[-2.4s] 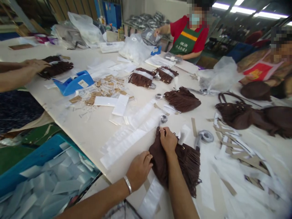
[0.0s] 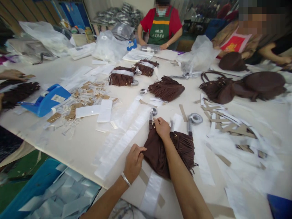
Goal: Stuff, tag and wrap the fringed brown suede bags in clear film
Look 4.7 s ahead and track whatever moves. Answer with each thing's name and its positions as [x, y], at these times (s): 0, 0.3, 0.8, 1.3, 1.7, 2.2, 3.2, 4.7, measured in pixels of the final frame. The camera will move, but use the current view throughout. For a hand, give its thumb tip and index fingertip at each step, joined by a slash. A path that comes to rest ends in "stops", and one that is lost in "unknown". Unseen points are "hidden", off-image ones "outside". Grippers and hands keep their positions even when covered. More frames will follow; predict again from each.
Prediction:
left hand: [141, 153]/[146, 150] [141, 153]/[144, 156] [155, 155]/[157, 142] [155, 156]/[156, 143] [154, 156]/[155, 145] [158, 164]/[178, 167] [181, 170]/[183, 161] [198, 138]/[189, 137]
right hand: [155, 119]/[155, 123] [155, 120]/[156, 122] [154, 119]/[155, 122] [149, 127]/[149, 121] [154, 140]/[152, 133] [192, 165]/[197, 153] [189, 175]/[194, 174] [193, 184]/[189, 173]

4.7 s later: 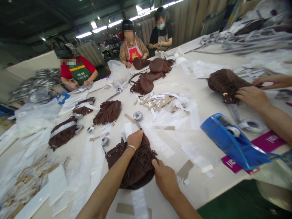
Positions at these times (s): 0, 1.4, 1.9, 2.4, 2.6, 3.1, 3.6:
fringed brown suede bag: [131, 162] [123, 169] [124, 167] [120, 174] [125, 167] [131, 165] [124, 170]
left hand: [143, 132]/[141, 135] [137, 177]/[134, 160] [130, 175]/[129, 164] [98, 189]/[97, 179] [130, 179]/[132, 178] [134, 182]/[134, 166] [131, 176]/[120, 158]
right hand: [160, 169]/[153, 163] [128, 171]/[125, 156] [136, 167]/[138, 151] [136, 168]/[138, 150] [137, 163]/[139, 148] [149, 138]/[156, 129] [125, 166]/[122, 160]

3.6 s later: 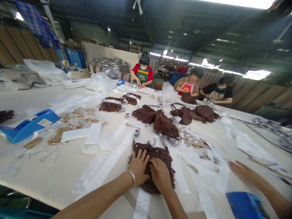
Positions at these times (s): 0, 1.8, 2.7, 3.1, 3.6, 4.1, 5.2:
fringed brown suede bag: [151, 167] hidden [141, 146] [154, 156] stops
brown cardboard hang tag with string: hidden [104, 120] [106, 113] [127, 127] [135, 137] [136, 135] [133, 140]
left hand: [150, 177]/[149, 156] [105, 128]/[108, 127] [106, 110]/[104, 111] [127, 123]/[125, 123] [136, 139]/[134, 142] [133, 137]/[132, 140] [126, 138]/[125, 140]

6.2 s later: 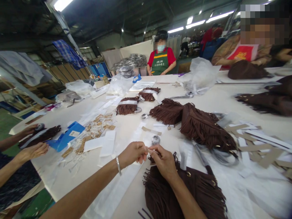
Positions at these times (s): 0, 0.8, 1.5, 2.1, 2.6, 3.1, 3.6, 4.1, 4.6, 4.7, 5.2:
fringed brown suede bag: [183, 195] [178, 185] [180, 186] [179, 188] [177, 184] [176, 180] [177, 177] [176, 177] [176, 176] stops
brown cardboard hang tag with string: [152, 158] [156, 169] [162, 181] [161, 179] stops
left hand: [150, 148]/[146, 154] [155, 149]/[150, 152] [147, 185]/[149, 176] [156, 150]/[150, 152] [145, 149]/[144, 156] [143, 152]/[145, 160] [144, 148]/[145, 152] stops
right hand: [151, 151]/[149, 152] [154, 150]/[155, 154] [156, 150]/[156, 153] [157, 151]/[156, 154] [156, 152]/[155, 156] [155, 153]/[155, 157] stops

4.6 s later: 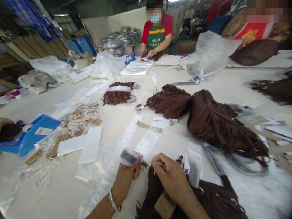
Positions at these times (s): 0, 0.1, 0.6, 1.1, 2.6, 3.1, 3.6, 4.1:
fringed brown suede bag: [188, 201] [188, 201] [187, 200] [185, 205] outside outside stops
brown cardboard hang tag with string: [165, 206] [165, 205] [165, 205] [164, 207] [157, 206] [160, 186] [159, 184] [157, 183]
left hand: [140, 155]/[141, 158] [140, 155]/[141, 159] [142, 156]/[142, 159] [141, 152]/[142, 155] [139, 159]/[141, 162] [151, 165]/[150, 167] [144, 164]/[146, 165] [152, 185]/[156, 163]
right hand: [156, 163]/[154, 168] [157, 163]/[155, 169] [157, 165]/[154, 170] [154, 167]/[149, 169] [149, 165]/[145, 165] [153, 159]/[150, 161] [155, 157]/[153, 160] [160, 161]/[155, 156]

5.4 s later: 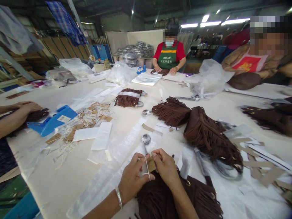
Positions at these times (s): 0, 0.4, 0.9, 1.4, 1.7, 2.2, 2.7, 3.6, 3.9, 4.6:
fringed brown suede bag: [179, 198] [179, 198] [181, 195] [181, 199] [182, 210] [183, 207] [179, 202] [178, 209] [177, 183] [180, 181]
brown cardboard hang tag with string: [150, 165] [147, 161] [133, 154] [124, 162] [125, 163] [127, 165] stops
left hand: [154, 177]/[151, 156] [151, 164]/[150, 158] [132, 152]/[136, 150] [120, 155]/[121, 156] [145, 148]/[140, 153] [181, 174]/[171, 167] [177, 174]/[176, 170] outside [157, 165]/[161, 166] [161, 173]/[166, 173]
right hand: [155, 153]/[152, 156] [154, 156]/[148, 156] [149, 160]/[148, 149] [157, 154]/[153, 153] [156, 156]/[152, 154] [205, 150]/[200, 149] [189, 150]/[187, 152] [200, 151]/[196, 153] [153, 131]/[149, 129] [158, 139]/[154, 139]

